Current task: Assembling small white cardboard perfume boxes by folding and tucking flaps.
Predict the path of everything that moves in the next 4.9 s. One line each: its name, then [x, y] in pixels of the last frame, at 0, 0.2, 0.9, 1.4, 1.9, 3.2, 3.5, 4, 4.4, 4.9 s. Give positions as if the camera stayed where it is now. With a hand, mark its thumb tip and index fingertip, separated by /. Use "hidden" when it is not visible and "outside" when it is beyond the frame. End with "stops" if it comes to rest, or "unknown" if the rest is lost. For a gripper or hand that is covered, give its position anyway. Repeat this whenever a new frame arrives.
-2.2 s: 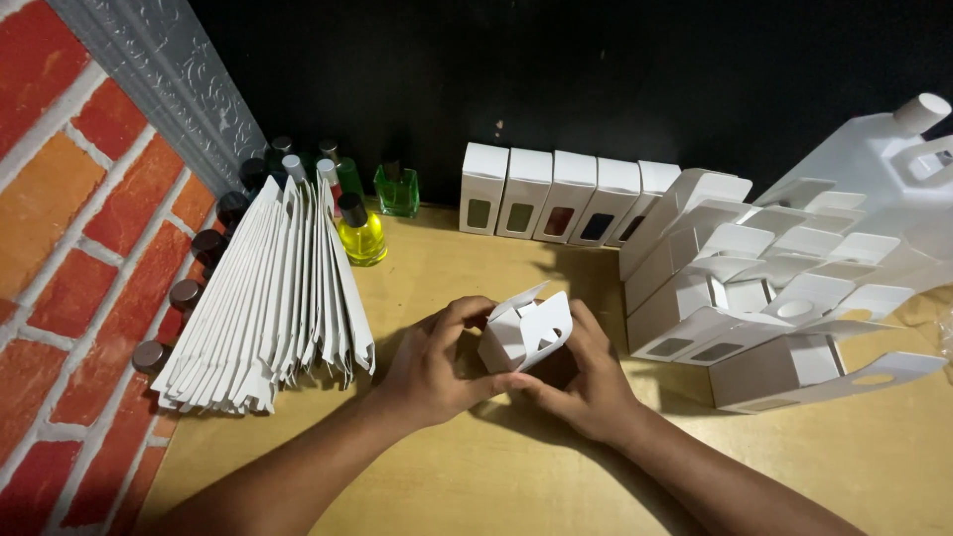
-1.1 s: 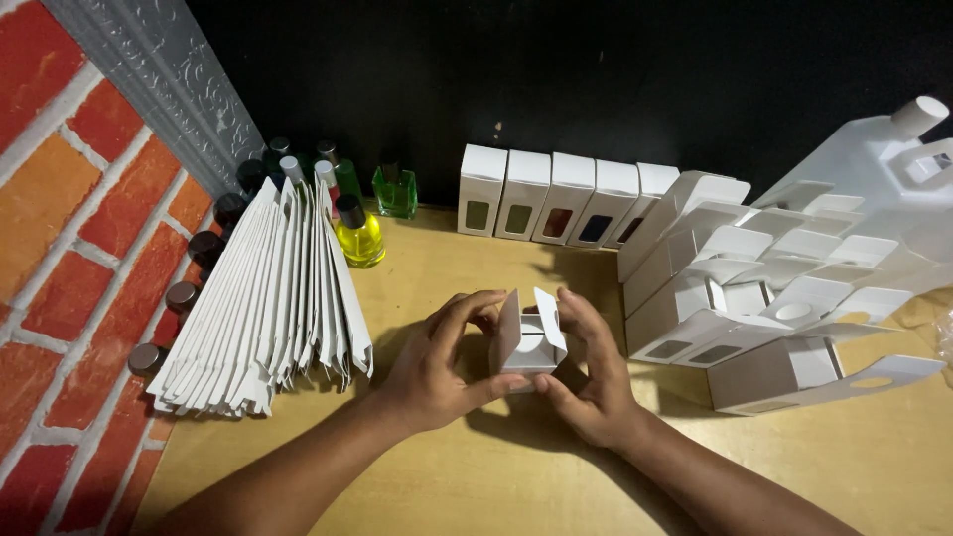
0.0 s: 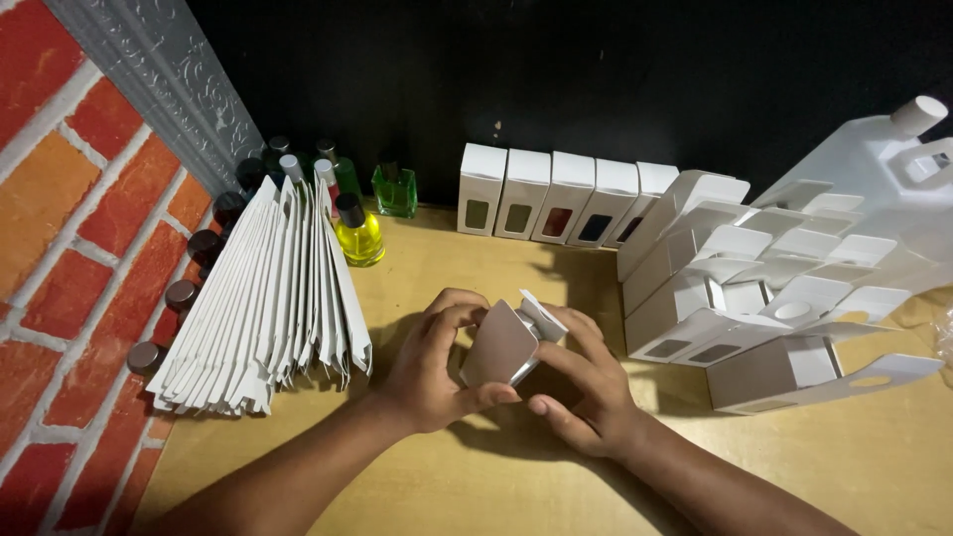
left hand: [511, 399]/[488, 313] [511, 407]/[493, 327] [513, 406]/[498, 348] [514, 407]/[497, 348] [508, 401]/[495, 334] [511, 404]/[486, 326] [512, 402]/[489, 319] [502, 385]/[502, 312] stops
right hand: [538, 400]/[532, 352] [531, 406]/[523, 360] [527, 393]/[523, 364] stops

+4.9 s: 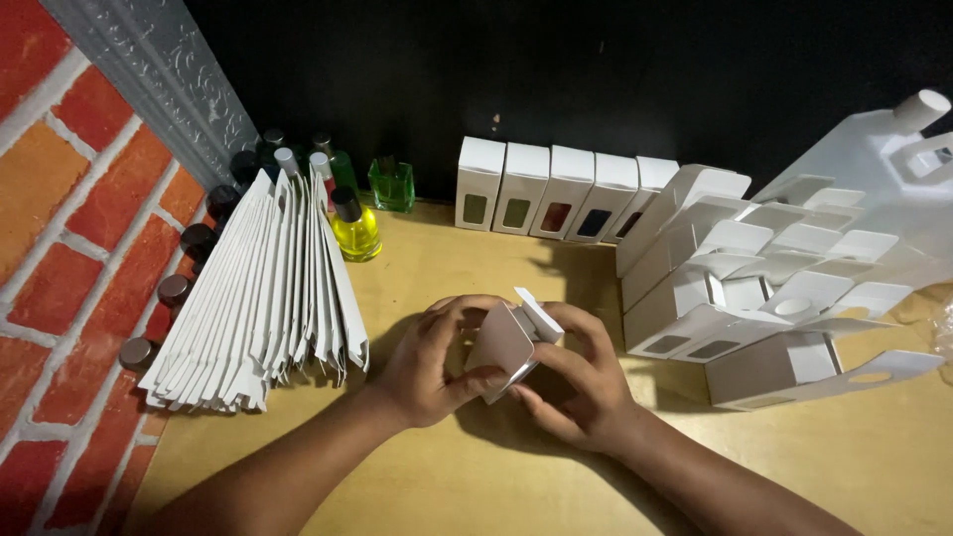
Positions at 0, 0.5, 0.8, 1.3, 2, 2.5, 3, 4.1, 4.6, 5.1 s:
white cardboard window box: [505, 347] [509, 348] [515, 351] [528, 352] [520, 353] [509, 337] [518, 353] [562, 338] [707, 380] [708, 378]
left hand: [502, 376]/[501, 309] [510, 380]/[495, 311] [518, 383]/[498, 310] [527, 389]/[513, 310] [511, 380]/[491, 306] [521, 382]/[491, 307] [514, 374]/[512, 309] [557, 369]/[542, 339] [686, 419]/[665, 348] [665, 417]/[656, 337]
right hand: [519, 388]/[529, 348] [516, 401]/[524, 346] [512, 390]/[521, 341] [537, 384]/[550, 326] [553, 354]/[534, 294] [525, 377]/[532, 303] [556, 363]/[518, 317] outside/[566, 528] [519, 529]/[546, 528] unknown

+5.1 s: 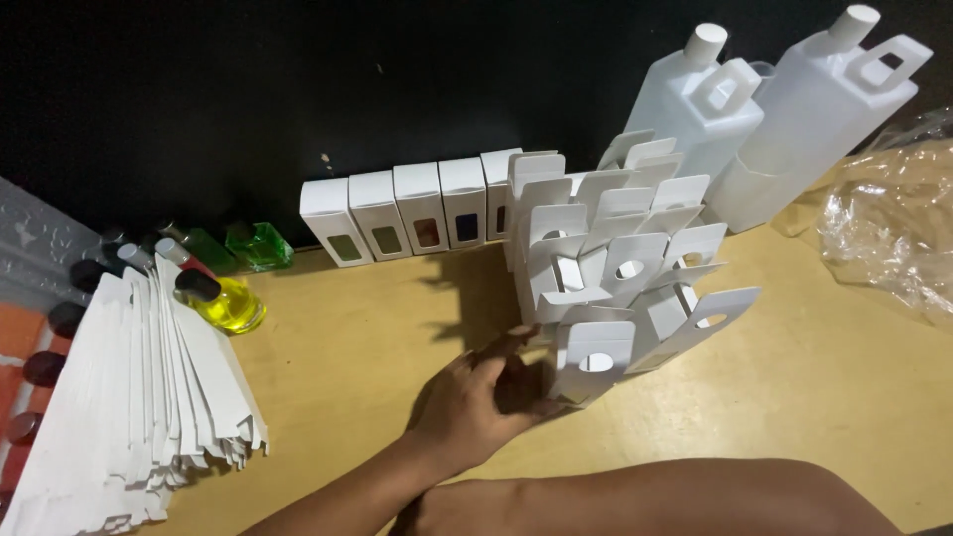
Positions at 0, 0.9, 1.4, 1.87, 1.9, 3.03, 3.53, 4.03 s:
white cardboard window box: [590, 362] [602, 364] [600, 352] [606, 347] [607, 346] [620, 340] [621, 341] [609, 348]
left hand: [557, 412]/[536, 334] [563, 467]/[595, 415] [571, 464]/[599, 393] [567, 474]/[593, 386] [567, 474]/[594, 385] [567, 463]/[593, 385] [568, 465]/[596, 387] [563, 447]/[570, 416]

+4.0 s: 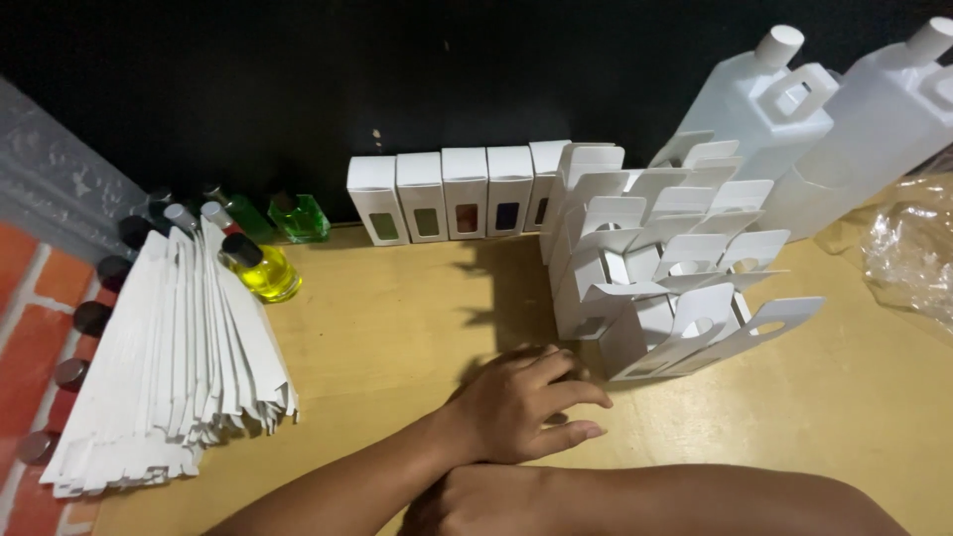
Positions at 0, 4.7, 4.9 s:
white cardboard window box: hidden [402, 281] [427, 322]
left hand: [605, 431]/[611, 401] outside outside/[315, 407]
right hand: [440, 492]/[446, 499] [543, 239]/[550, 246] [520, 248]/[545, 290]

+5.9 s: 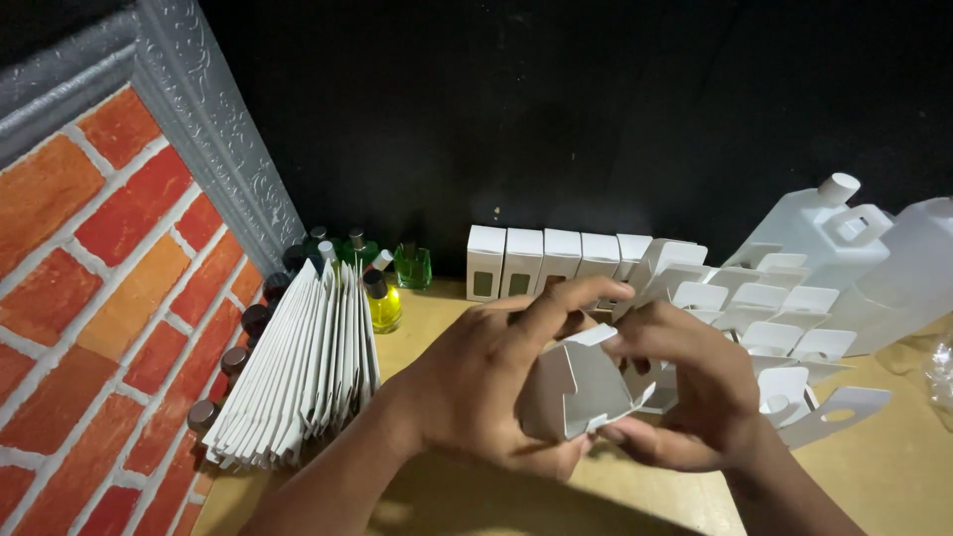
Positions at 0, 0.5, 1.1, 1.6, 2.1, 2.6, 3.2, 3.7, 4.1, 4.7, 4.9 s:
white cardboard window box: [581, 390] [585, 406] [608, 406] [605, 403] [604, 420] [605, 427] [604, 429] [607, 432] [610, 424] [613, 419] [617, 407]
left hand: [583, 448]/[618, 293] [586, 470]/[622, 312] [613, 481]/[601, 392] [615, 481]/[592, 395] [611, 473]/[598, 406] [607, 465]/[595, 410] [605, 469]/[590, 418] [596, 462]/[588, 417] [596, 452]/[612, 423] [623, 429]/[639, 418] [616, 413]/[620, 374]
right hand: [607, 425]/[614, 345] [610, 453]/[625, 388] [620, 465]/[663, 405] [651, 464]/[660, 366] [636, 478]/[621, 401] [696, 503]/[647, 403] [672, 495]/[635, 400] [692, 469]/[641, 404] [705, 447]/[664, 416] [663, 384]/[648, 358] [665, 375]/[665, 357]

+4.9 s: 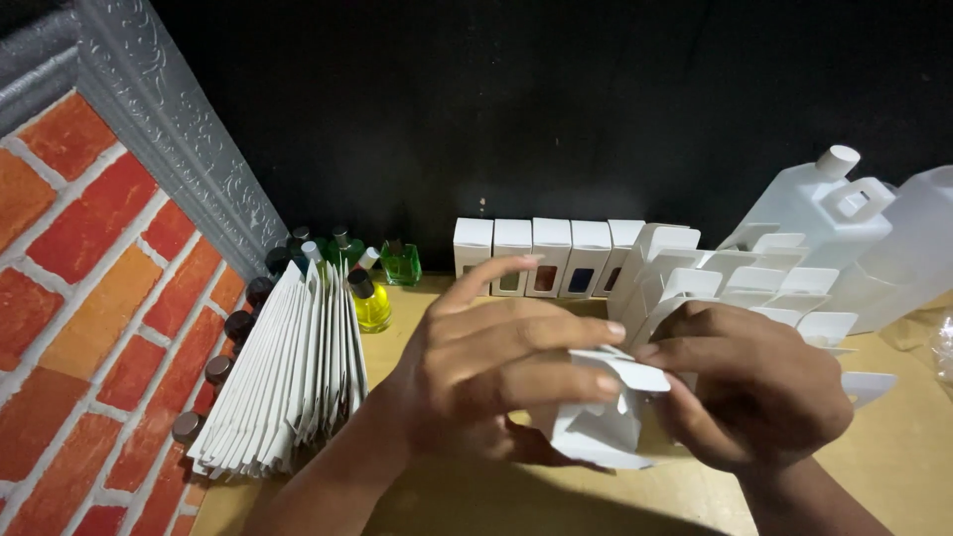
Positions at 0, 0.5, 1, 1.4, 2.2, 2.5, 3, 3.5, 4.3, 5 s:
white cardboard window box: [602, 412] [595, 425] [595, 425] [594, 419] [594, 412] [590, 412] [592, 416] [590, 412] [593, 410] [590, 378]
left hand: [600, 419]/[600, 381] [581, 410]/[583, 412] [579, 424]/[575, 414] [575, 427]/[570, 408] [579, 431]/[580, 398] [571, 421]/[563, 403] [572, 410]/[584, 417] [572, 431]/[581, 408] [568, 438]/[568, 412] [590, 406]/[564, 364]
right hand: [653, 375]/[652, 356] [645, 386]/[644, 378] [636, 418]/[630, 373] [652, 414]/[635, 343] [642, 404]/[645, 359] [631, 414]/[618, 381] [644, 459]/[620, 388] [647, 435]/[609, 380] [656, 379]/[628, 335] [668, 404]/[647, 313]

